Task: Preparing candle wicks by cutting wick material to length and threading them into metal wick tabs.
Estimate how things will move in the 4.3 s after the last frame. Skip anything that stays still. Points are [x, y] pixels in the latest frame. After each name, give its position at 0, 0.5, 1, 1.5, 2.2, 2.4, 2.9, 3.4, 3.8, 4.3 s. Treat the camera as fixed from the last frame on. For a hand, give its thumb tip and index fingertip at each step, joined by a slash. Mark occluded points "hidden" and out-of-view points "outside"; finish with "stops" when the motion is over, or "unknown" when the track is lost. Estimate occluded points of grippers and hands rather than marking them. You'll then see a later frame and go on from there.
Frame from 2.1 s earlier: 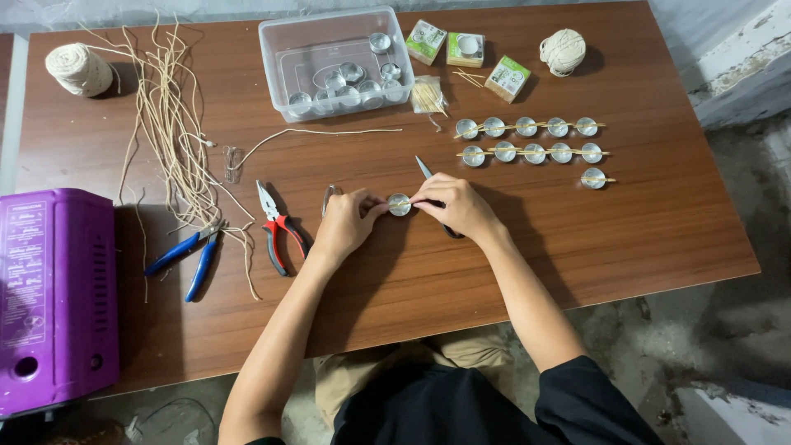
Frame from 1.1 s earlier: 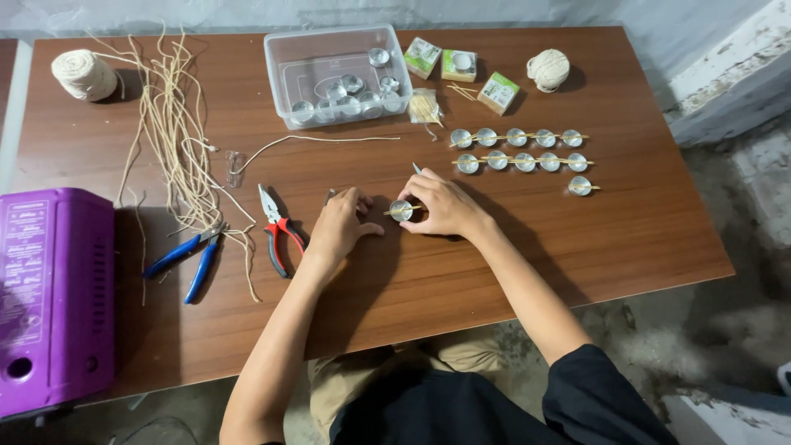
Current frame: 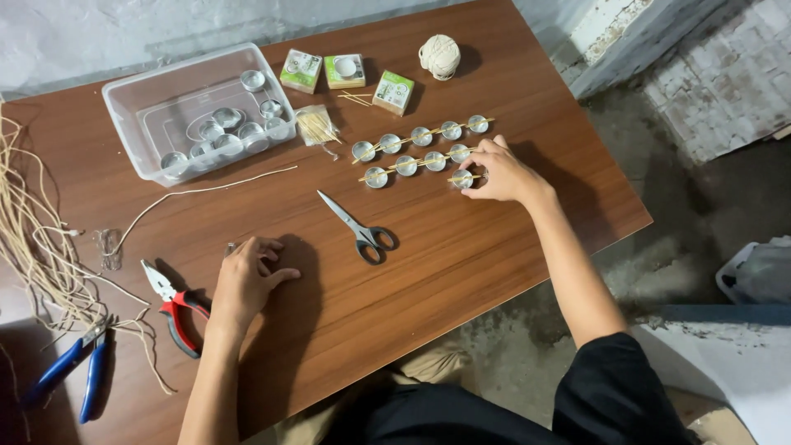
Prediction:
empty metal tealight cup: [253, 82] [253, 82] [253, 82] [253, 82] [253, 82] [253, 82] [253, 82] [250, 105] [246, 128] [278, 251]
left hand: [296, 275]/[275, 250] [291, 279]/[270, 255] [291, 282]/[269, 256] [291, 281]/[269, 256] [285, 280]/[266, 254] [275, 282]/[258, 255] [246, 283]/[228, 264] [268, 279]/[244, 266] [240, 247]/[215, 237] [260, 238]/[288, 231]
right hand: [466, 197]/[464, 171] [464, 199]/[460, 172] [464, 198]/[460, 171] [466, 198]/[462, 171] [434, 192]/[431, 170] [360, 240]/[358, 208] [301, 244]/[294, 223] [234, 108]/[250, 100] [231, 132]/[232, 129] [267, 275]/[251, 245]

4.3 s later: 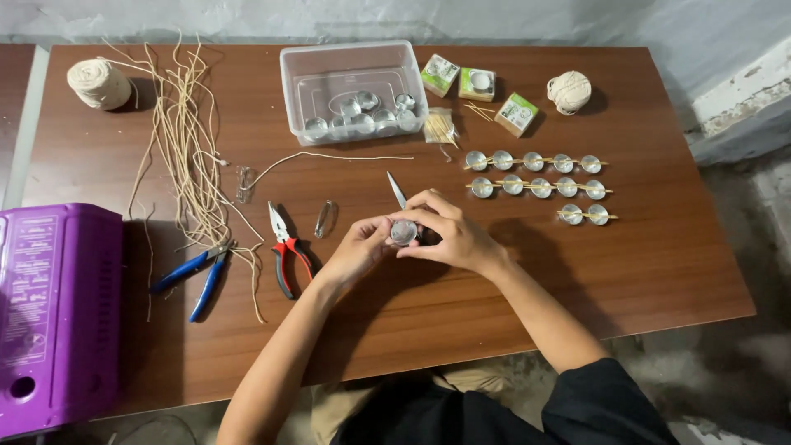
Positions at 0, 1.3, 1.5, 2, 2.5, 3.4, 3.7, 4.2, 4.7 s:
empty metal tealight cup: [403, 231] [387, 255] [380, 259] stops
black-handled scissors: [404, 201] [404, 201] [404, 201] [419, 223] [420, 243] [409, 238] [410, 233] [413, 229] [415, 228]
strip of clear tape: [325, 219] [327, 205] [327, 203] [344, 188] [341, 183] [370, 211] [378, 215] [381, 210] [385, 213]
left hand: [393, 215]/[413, 216] [336, 221]/[310, 198] [333, 217]/[315, 210] [346, 201]/[331, 184] [339, 198]/[324, 183] [374, 222]/[377, 215] [389, 224]/[387, 206] [380, 213]/[369, 198] [385, 216]/[376, 204]
right hand: [396, 248]/[395, 218] [382, 268]/[383, 244] [376, 268]/[378, 241] [426, 243]/[424, 223] [445, 257]/[429, 236] [416, 262]/[395, 249] [409, 251]/[396, 243] [407, 250]/[396, 236] [408, 248]/[401, 241]

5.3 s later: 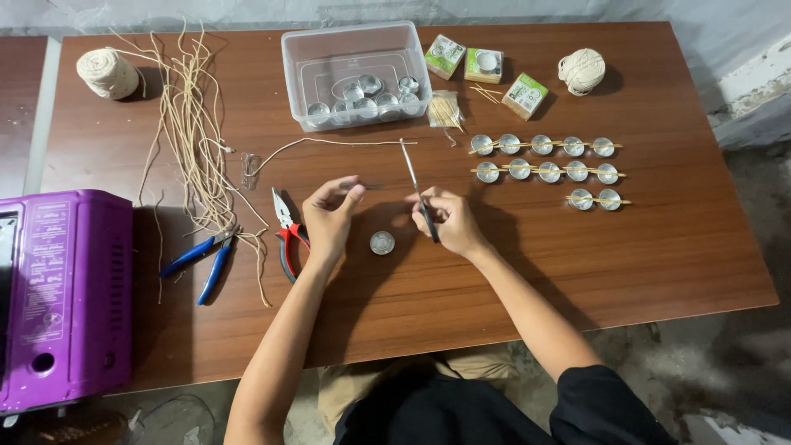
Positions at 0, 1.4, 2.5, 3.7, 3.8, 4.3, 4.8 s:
black-handled scissors: [421, 201] [410, 223] stops
strip of clear tape: [367, 187] [388, 205] stops
left hand: [362, 187]/[355, 175] [392, 208]/[393, 183] [385, 214]/[382, 183] [366, 197]/[362, 177] [366, 200]/[363, 177] [368, 205]/[364, 174] [374, 206]/[366, 171]
right hand: [413, 215]/[410, 210] [399, 204]/[396, 201] [397, 204]/[394, 212] [397, 203]/[394, 176] [399, 203]/[396, 175] [403, 207]/[399, 174] [404, 196]/[399, 195]

